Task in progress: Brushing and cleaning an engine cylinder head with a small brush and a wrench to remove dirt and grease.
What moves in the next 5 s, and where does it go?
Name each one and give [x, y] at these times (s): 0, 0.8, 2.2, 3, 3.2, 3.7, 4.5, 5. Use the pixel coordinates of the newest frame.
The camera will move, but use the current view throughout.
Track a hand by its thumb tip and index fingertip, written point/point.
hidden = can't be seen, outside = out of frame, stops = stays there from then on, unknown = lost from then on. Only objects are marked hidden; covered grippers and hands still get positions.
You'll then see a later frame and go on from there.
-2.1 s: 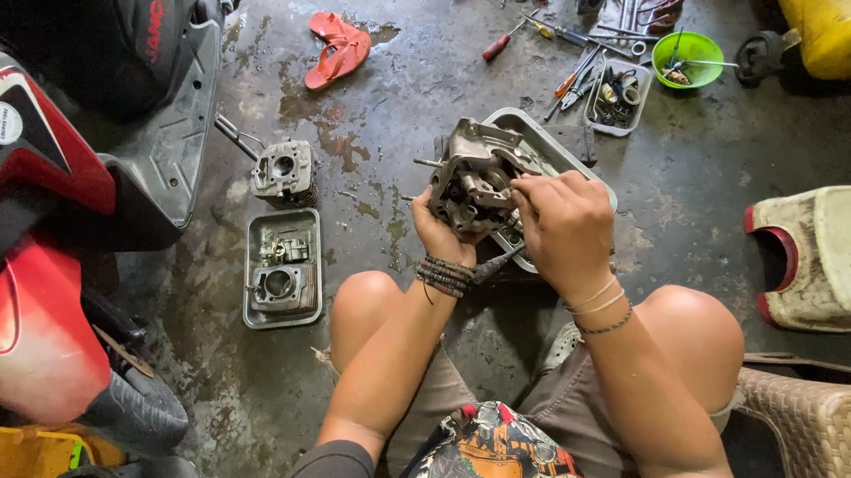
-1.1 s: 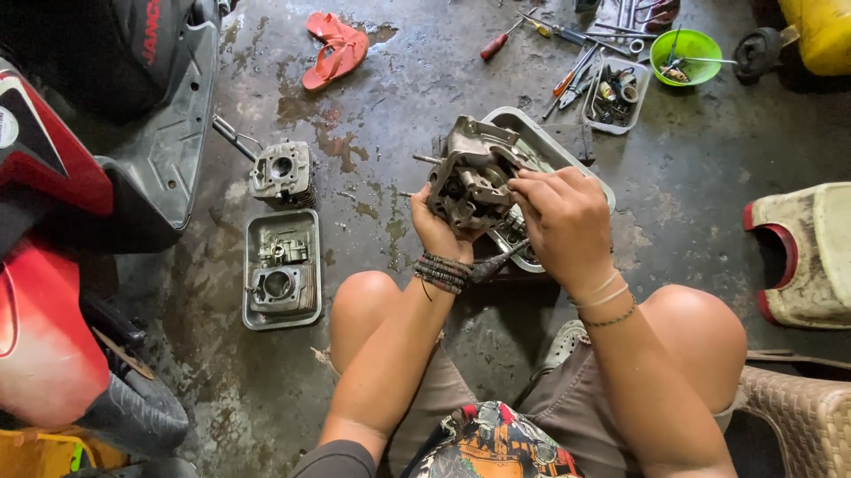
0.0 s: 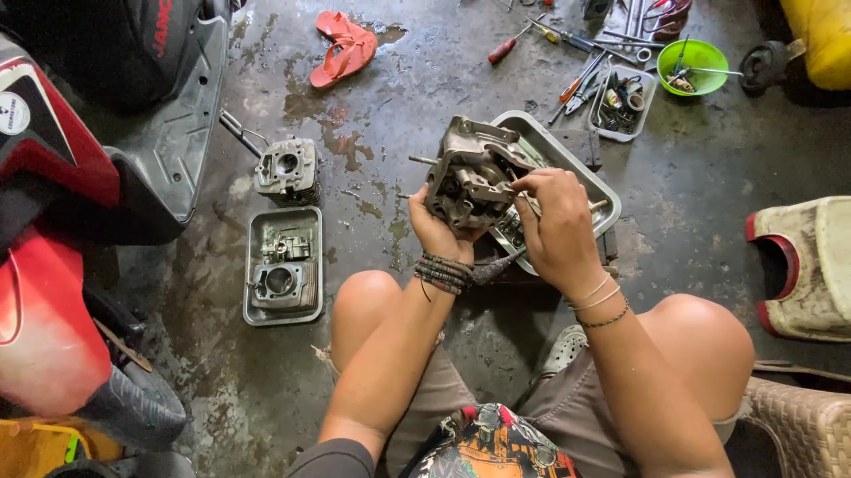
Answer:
left hand: [424, 182]/[456, 181] [436, 187]/[466, 184] stops
right hand: [516, 195]/[513, 189] [522, 188]/[515, 187] [510, 214]/[502, 212] [525, 196]/[521, 182] [517, 197]/[512, 181] [514, 206]/[510, 191] [516, 193]/[513, 179] [525, 199]/[521, 186]

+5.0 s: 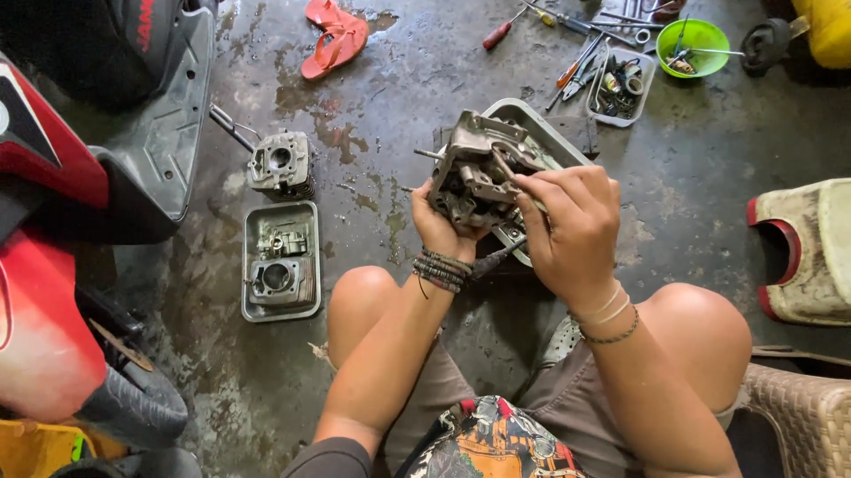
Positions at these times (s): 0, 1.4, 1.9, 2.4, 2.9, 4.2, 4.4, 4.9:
grey metal engine cylinder head: [477, 170] [491, 173] [488, 171] [478, 171] [469, 166] [462, 162] [464, 166] [458, 162]
small wooden-handled brush: [515, 181] [503, 194] [512, 184] [509, 177] [528, 178] [514, 177] [517, 173] [512, 168]
left hand: [431, 176]/[463, 179] [441, 189]/[469, 178] [440, 186]/[472, 178] [428, 178]/[464, 179] [415, 174]/[450, 172] [410, 173]/[442, 170] [412, 174]/[443, 172] [403, 169]/[436, 169]
right hand: [520, 192]/[516, 179] [499, 201]/[498, 187] [506, 180]/[501, 170] [501, 179]/[499, 167] [525, 187]/[525, 176] [518, 196]/[514, 187] [524, 187]/[518, 182] [534, 186]/[520, 179]

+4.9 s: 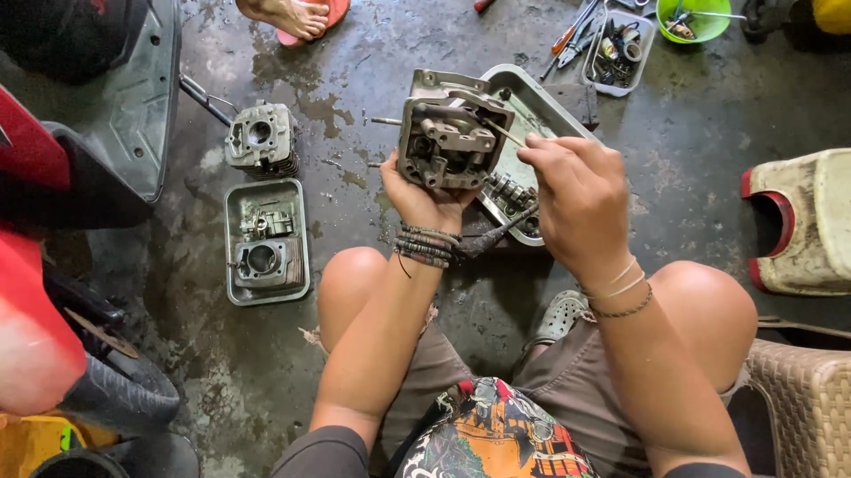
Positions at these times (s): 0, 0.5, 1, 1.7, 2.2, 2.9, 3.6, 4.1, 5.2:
grey metal engine cylinder head: [452, 133] [464, 139] [480, 140] [479, 146] [445, 134] [464, 139] [458, 138] [470, 139] [489, 151]
small wooden-handled brush: [512, 138] [507, 136] [512, 135] [501, 142] [535, 134] [476, 168] [454, 189] [483, 167] [571, 140]
left hand: [393, 141]/[429, 141] [409, 141]/[450, 144] [429, 140]/[466, 150] [426, 147]/[462, 153] [389, 141]/[424, 143] [408, 143]/[442, 150] [405, 147]/[436, 148] [418, 141]/[449, 151] [451, 147]/[426, 147]
right hand: [535, 158]/[521, 150] [526, 153]/[509, 149] [527, 151]/[509, 147] [515, 155]/[493, 148] [585, 151]/[567, 139] [510, 189]/[500, 175] [467, 218]/[468, 209] [520, 172]/[506, 172] [628, 122]/[614, 122]

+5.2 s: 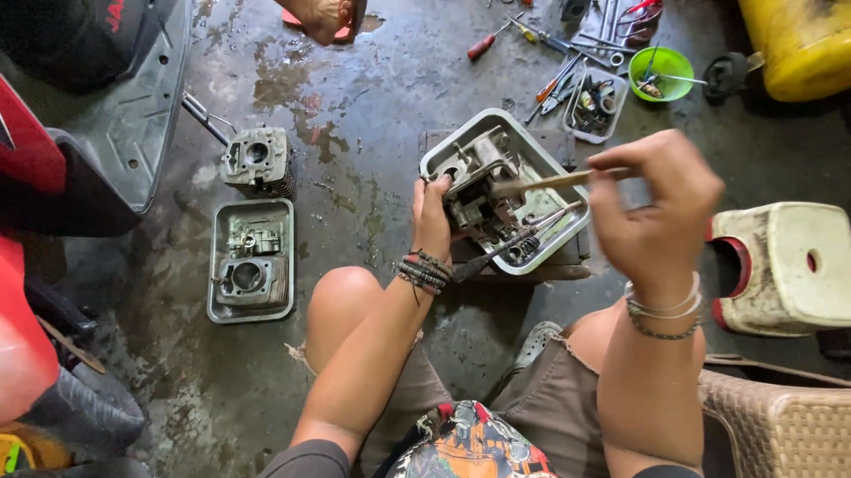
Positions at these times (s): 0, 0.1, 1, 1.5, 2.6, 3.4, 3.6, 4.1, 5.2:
grey metal engine cylinder head: [480, 186] [487, 191] [494, 195] [485, 195] [491, 192] [473, 179] [477, 184] [458, 173] [456, 172]
small wooden-handled brush: [556, 181] [520, 192] [561, 185] [555, 170] [627, 157] [580, 158] [560, 153] [575, 147] [578, 154]
left hand: [446, 179]/[421, 178] [446, 180]/[432, 178] [458, 184]/[460, 172] [461, 188]/[454, 170] [478, 206]/[460, 170] [427, 186]/[435, 160] [420, 192]/[431, 161] [395, 184]/[420, 172] [400, 181]/[431, 170]
right hand: [605, 169]/[593, 168] [554, 173]/[545, 178] [605, 169]/[599, 172] [597, 158]/[598, 150] [681, 155]/[691, 151] [633, 158]/[643, 147] [606, 156]/[616, 147] [626, 156]/[636, 149] [624, 157]/[631, 149]

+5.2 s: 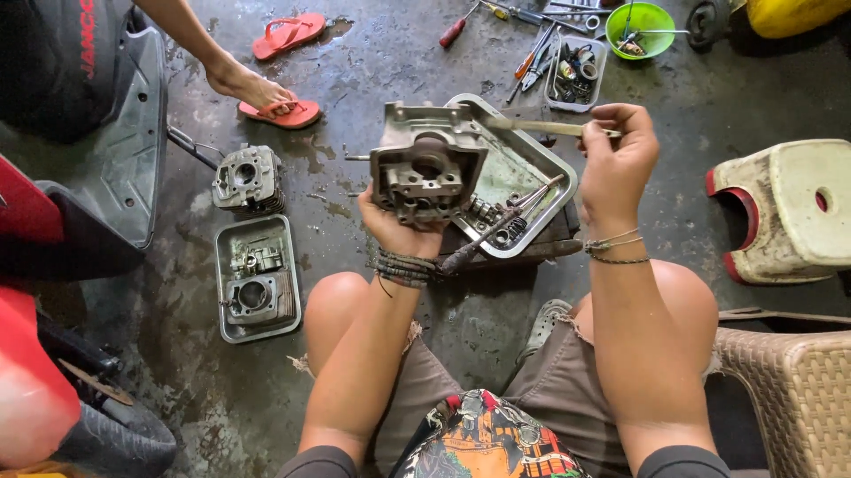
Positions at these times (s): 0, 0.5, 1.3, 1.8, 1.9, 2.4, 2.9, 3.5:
grey metal engine cylinder head: [427, 163] [417, 163] [452, 174] [446, 173] [442, 173] [439, 166] [445, 170] [445, 173]
small wooden-handled brush: [545, 126] [525, 126] [501, 141] [504, 149] [526, 146] [520, 144] [512, 139] [543, 140]
left hand: [372, 181]/[403, 165] [362, 174]/[398, 160] [390, 188]/[412, 174] [384, 191]/[400, 178] [378, 193]/[395, 178] [377, 188]/[395, 170] [382, 183]/[405, 168] [395, 190]/[410, 169]
right hand: [592, 123]/[597, 113] [572, 127]/[578, 118] [543, 138]/[549, 128] [550, 139]/[558, 126] [566, 138]/[574, 122] [558, 139]/[567, 122] [547, 138]/[553, 123] [592, 133]/[596, 114]

